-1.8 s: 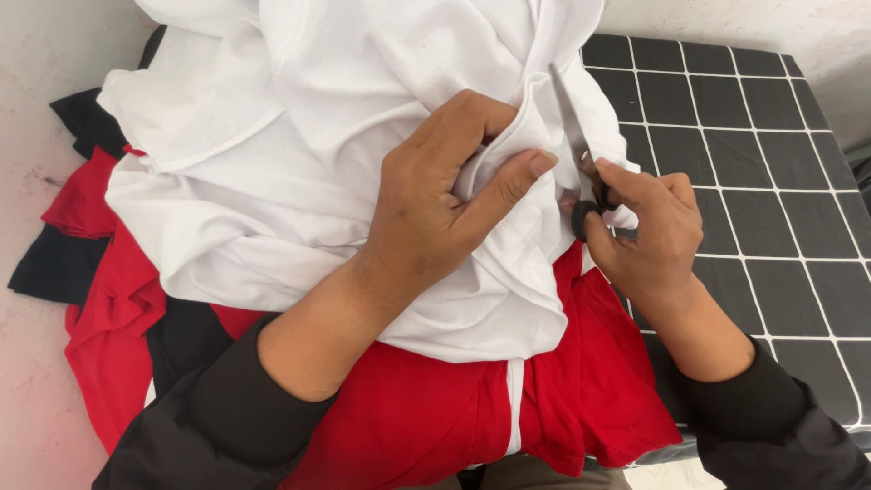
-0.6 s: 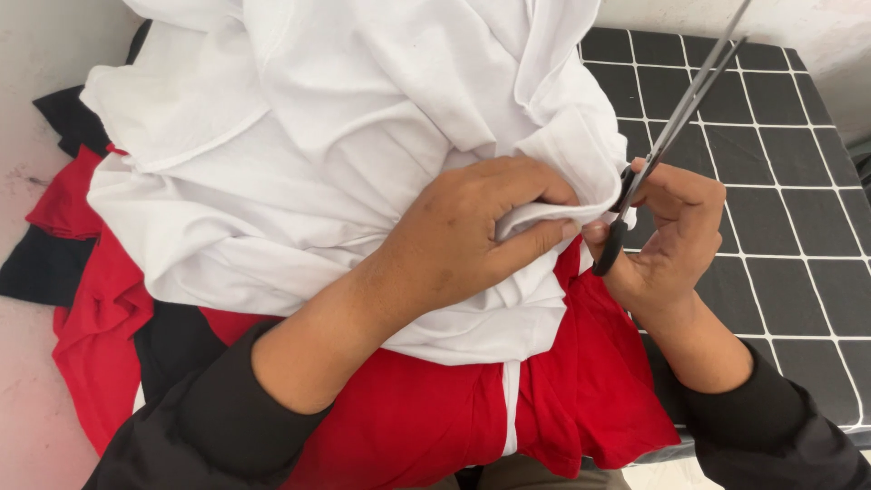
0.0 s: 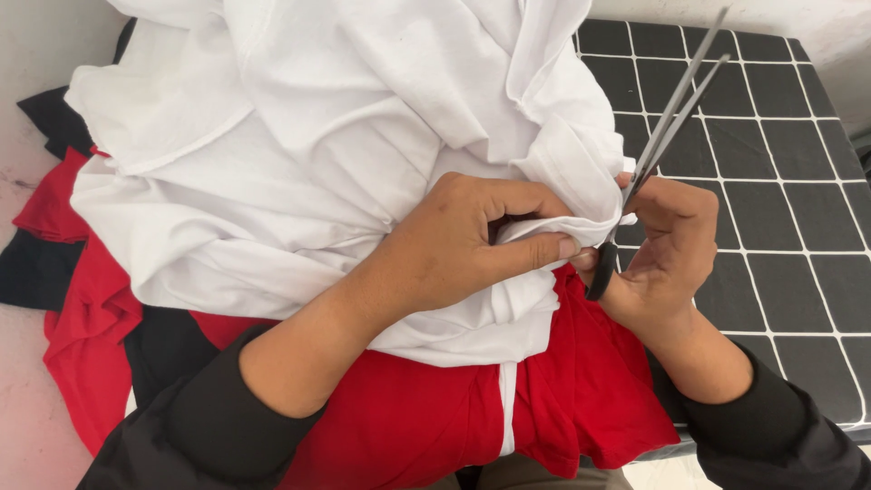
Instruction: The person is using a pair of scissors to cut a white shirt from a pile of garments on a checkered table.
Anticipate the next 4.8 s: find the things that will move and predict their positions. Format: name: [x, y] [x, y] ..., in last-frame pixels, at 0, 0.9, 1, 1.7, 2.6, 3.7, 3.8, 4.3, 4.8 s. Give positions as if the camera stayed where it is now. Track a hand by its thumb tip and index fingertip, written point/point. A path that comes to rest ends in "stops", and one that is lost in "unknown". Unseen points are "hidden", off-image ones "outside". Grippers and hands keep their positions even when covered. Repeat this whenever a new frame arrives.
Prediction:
black-handled scissors: [636, 181] [577, 207] [589, 189] [634, 158] [569, 188] [592, 186] [600, 183] [629, 162] [682, 92]
left hand: [577, 250]/[575, 253] [574, 307]/[563, 274] [578, 290]/[570, 270] [575, 247]/[544, 227] [564, 294]/[550, 234] [565, 285]/[569, 228] [566, 283]/[573, 226] [574, 255]/[563, 221] [455, 81]/[476, 81]
right hand: [582, 246]/[641, 185] [558, 298]/[576, 206] [555, 276]/[586, 193] [581, 240]/[619, 153] [551, 289]/[564, 182] [556, 276]/[574, 174] [557, 275]/[576, 173] [569, 240]/[600, 165] [622, 180]/[624, 109]

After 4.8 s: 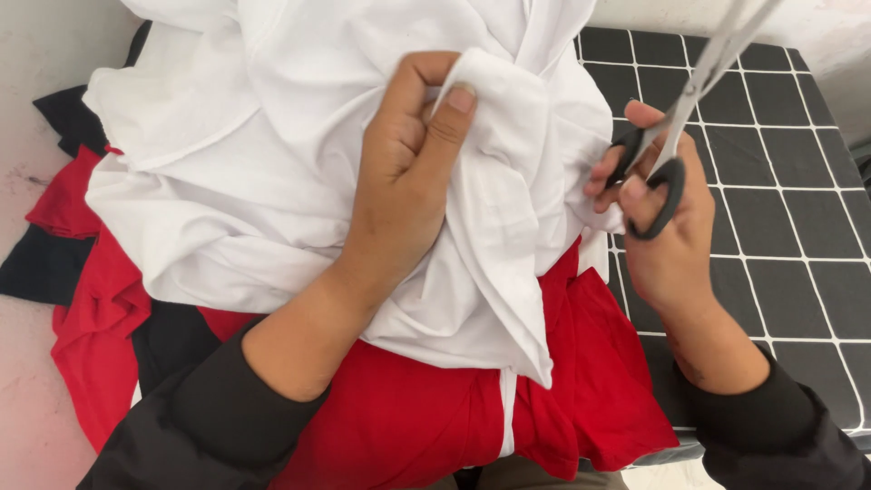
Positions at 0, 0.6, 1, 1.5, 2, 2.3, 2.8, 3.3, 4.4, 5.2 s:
black-handled scissors: [685, 102] [594, 143] [598, 181] [643, 180] [637, 177] [583, 177] [575, 186] [581, 184] [591, 193] [599, 195]
left hand: [464, 89]/[484, 89] [493, 121]/[528, 85] [510, 133]/[531, 108] [570, 229]/[575, 228] [575, 241]/[570, 237] [565, 258]/[553, 257] [565, 285]/[545, 261] stops
right hand: [625, 187]/[628, 117] [602, 184]/[599, 159] [605, 207]/[609, 173] [588, 213]/[631, 166] [575, 227]/[624, 166] [562, 252]/[583, 157] [556, 277]/[562, 168] [559, 279]/[566, 169] [553, 286]/[576, 175] [552, 282]/[578, 179]

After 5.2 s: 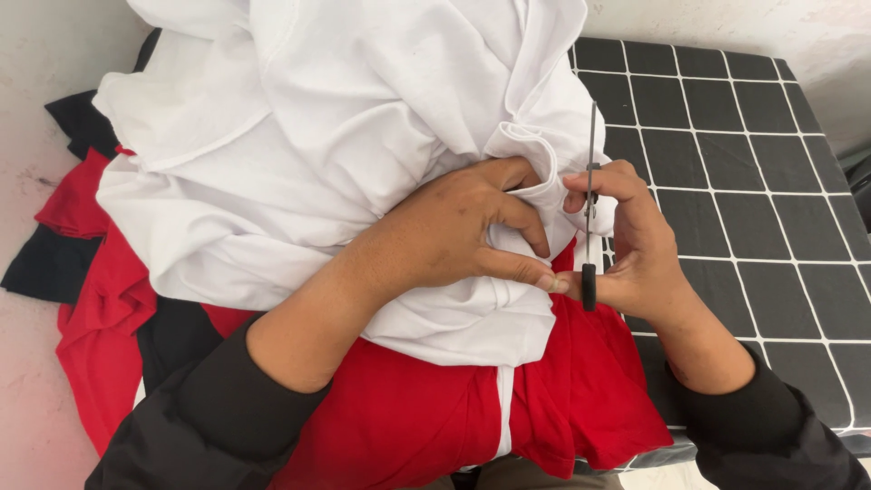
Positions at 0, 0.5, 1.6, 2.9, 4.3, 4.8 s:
black-handled scissors: [591, 197] [604, 201] [601, 202] [605, 187] [616, 206] [613, 209]
left hand: [554, 286]/[543, 263] [553, 283]/[542, 262] [564, 274]/[540, 261] [558, 252]/[540, 251] [558, 255]/[550, 255] [558, 272]/[544, 266]
right hand: [547, 281]/[571, 181] [547, 282]/[584, 187] [552, 270]/[578, 179] [553, 246]/[584, 167] [551, 255]/[595, 179] [553, 270]/[596, 183]

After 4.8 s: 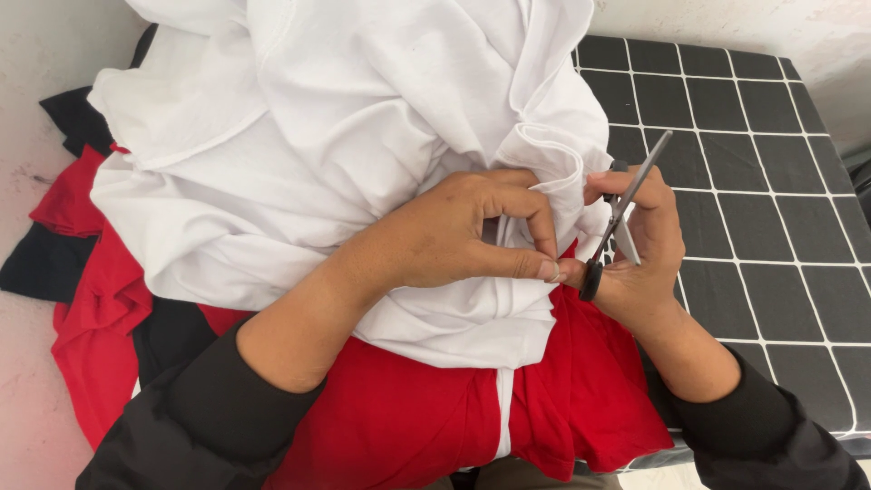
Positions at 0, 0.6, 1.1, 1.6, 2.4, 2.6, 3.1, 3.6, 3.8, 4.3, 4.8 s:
black-handled scissors: [616, 211] [607, 217] [624, 217] [595, 205] [592, 205] [597, 204] [582, 204] [588, 198] [583, 198] [585, 198] [577, 200]
left hand: [560, 275]/[546, 269] [553, 280]/[540, 264] [560, 290]/[533, 266] [553, 293]/[531, 263] [556, 300]/[524, 262] [558, 301]/[525, 263] [555, 295]/[518, 261] [557, 291]/[518, 258] stops
right hand: [555, 272]/[599, 184] [548, 274]/[598, 185] [560, 283]/[594, 184] [558, 285]/[573, 181] [558, 289]/[566, 183] [563, 292]/[567, 184] [557, 289]/[555, 184] [558, 286]/[556, 177] [557, 283]/[552, 173] [561, 285]/[552, 179] [557, 285]/[546, 177]

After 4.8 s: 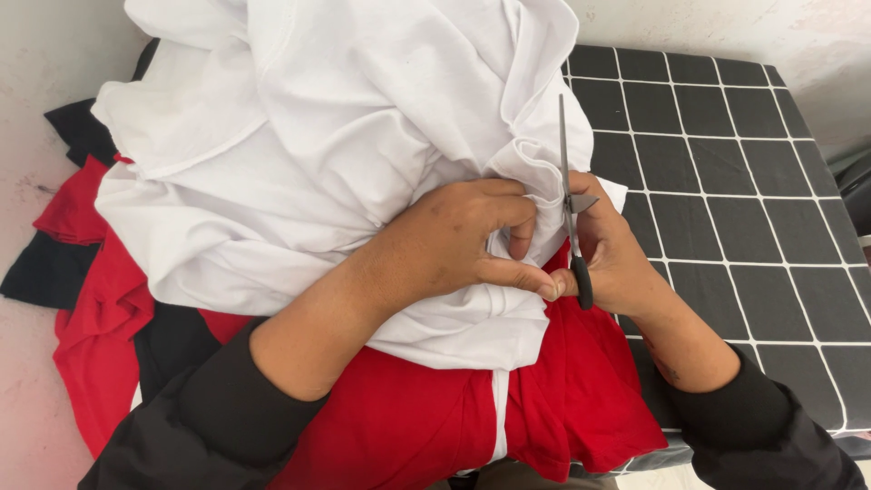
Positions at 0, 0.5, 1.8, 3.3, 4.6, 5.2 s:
black-handled scissors: [569, 204] [567, 204] [565, 212] [633, 197] [618, 209] [640, 202]
left hand: [551, 293]/[509, 256] [548, 279]/[503, 253] [552, 277]/[502, 247] [559, 236]/[570, 243] [557, 241]/[550, 241] [566, 249]/[561, 240]
right hand: [551, 287]/[539, 182] [547, 277]/[534, 188] [542, 270]/[530, 199] [562, 236]/[598, 191] [559, 255]/[585, 191] [576, 247]/[597, 186]

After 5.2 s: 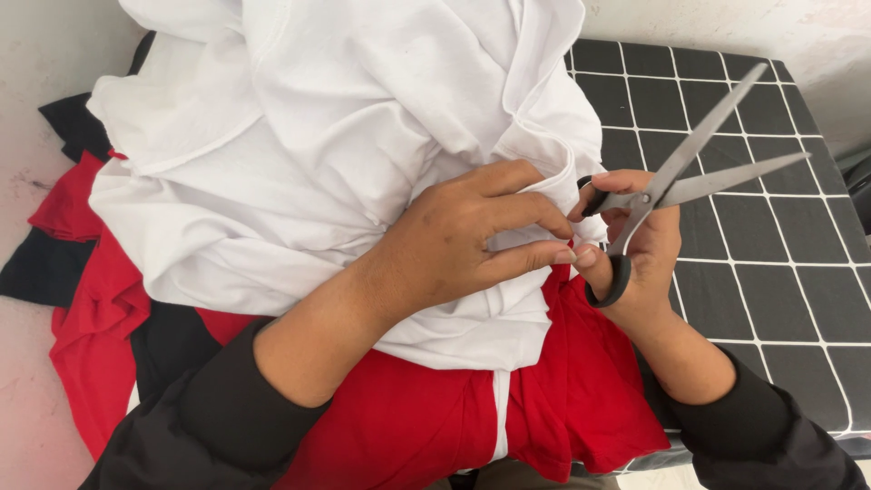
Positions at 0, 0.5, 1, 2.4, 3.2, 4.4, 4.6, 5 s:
black-handled scissors: [645, 200] [626, 206] [596, 201] [607, 209] [604, 220] [601, 219] [595, 221] [590, 220]
left hand: [569, 248]/[565, 239] [564, 273]/[560, 236] [562, 269]/[546, 232] [567, 288]/[579, 248] [562, 295]/[580, 256] [561, 303]/[573, 256] [555, 305]/[573, 255] [563, 307]/[567, 255]
right hand: [579, 246]/[601, 183] [576, 278]/[595, 188] [563, 263]/[557, 196] [570, 281]/[569, 199] [566, 291]/[565, 204] [567, 294]/[560, 203] stops

